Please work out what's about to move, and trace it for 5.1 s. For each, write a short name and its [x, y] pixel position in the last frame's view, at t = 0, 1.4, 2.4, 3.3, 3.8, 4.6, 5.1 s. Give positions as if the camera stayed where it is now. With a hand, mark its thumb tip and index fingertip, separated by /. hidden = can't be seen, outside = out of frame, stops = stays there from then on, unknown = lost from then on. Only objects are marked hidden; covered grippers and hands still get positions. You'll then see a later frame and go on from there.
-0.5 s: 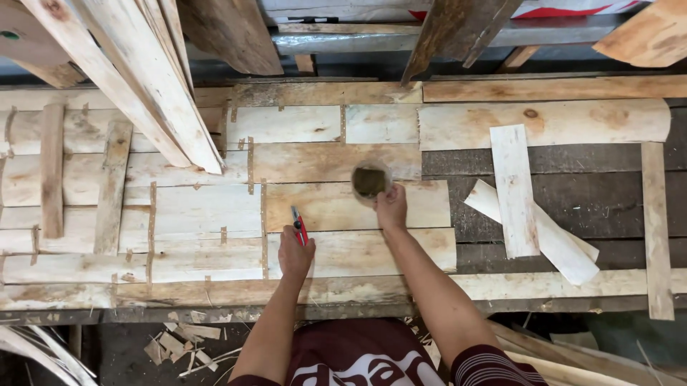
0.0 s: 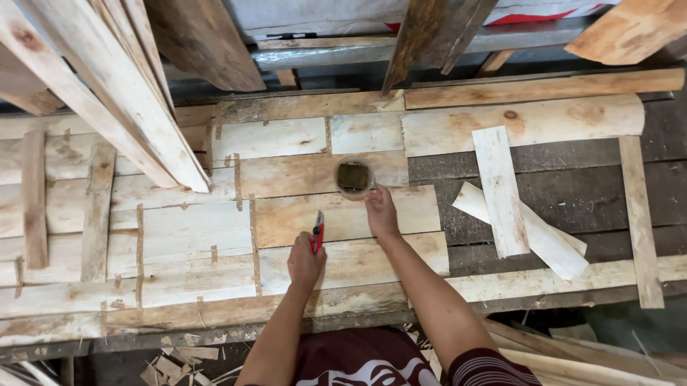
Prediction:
short pale veneer strip: [500, 192] [500, 192] [453, 214] [463, 241] stops
long wide veneer sheet with dark knot: [523, 122] [523, 122] [523, 122] [523, 122] [517, 126] [494, 186] [494, 185]
left hand: [323, 248]/[312, 240] [364, 242]/[358, 236] [398, 222]/[391, 221] [393, 152]/[374, 147] [391, 162]/[394, 167] [373, 217]/[370, 205] [364, 233]/[355, 225]
right hand: [366, 198]/[375, 185] [398, 238]/[400, 217] [456, 248]/[469, 205] [461, 172]/[469, 164] [491, 163]/[486, 165] [486, 204]/[485, 199] [466, 209]/[461, 217]

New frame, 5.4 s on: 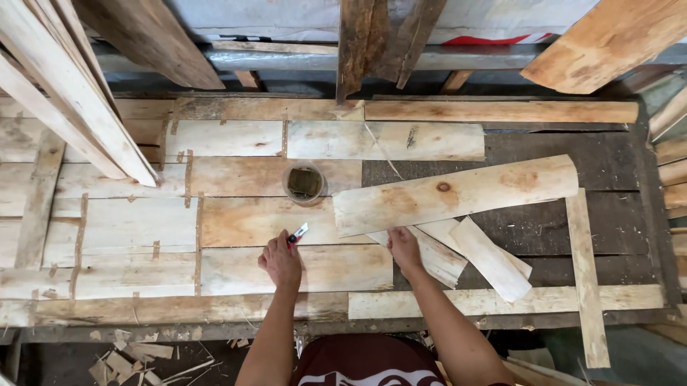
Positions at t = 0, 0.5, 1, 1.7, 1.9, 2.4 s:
red utility knife: [293, 237] [336, 233] [428, 232] [478, 223] [477, 221] [486, 219]
left hand: [295, 245]/[283, 229] [340, 238]/[329, 221] [427, 243]/[423, 223] [442, 236]/[438, 229] [443, 233]/[441, 226] [443, 219]/[444, 208]
right hand: [391, 228]/[388, 233] [368, 238]/[365, 238] [423, 226]/[415, 226] [466, 216]/[463, 216] [463, 218]/[460, 215] [472, 215]/[473, 207]

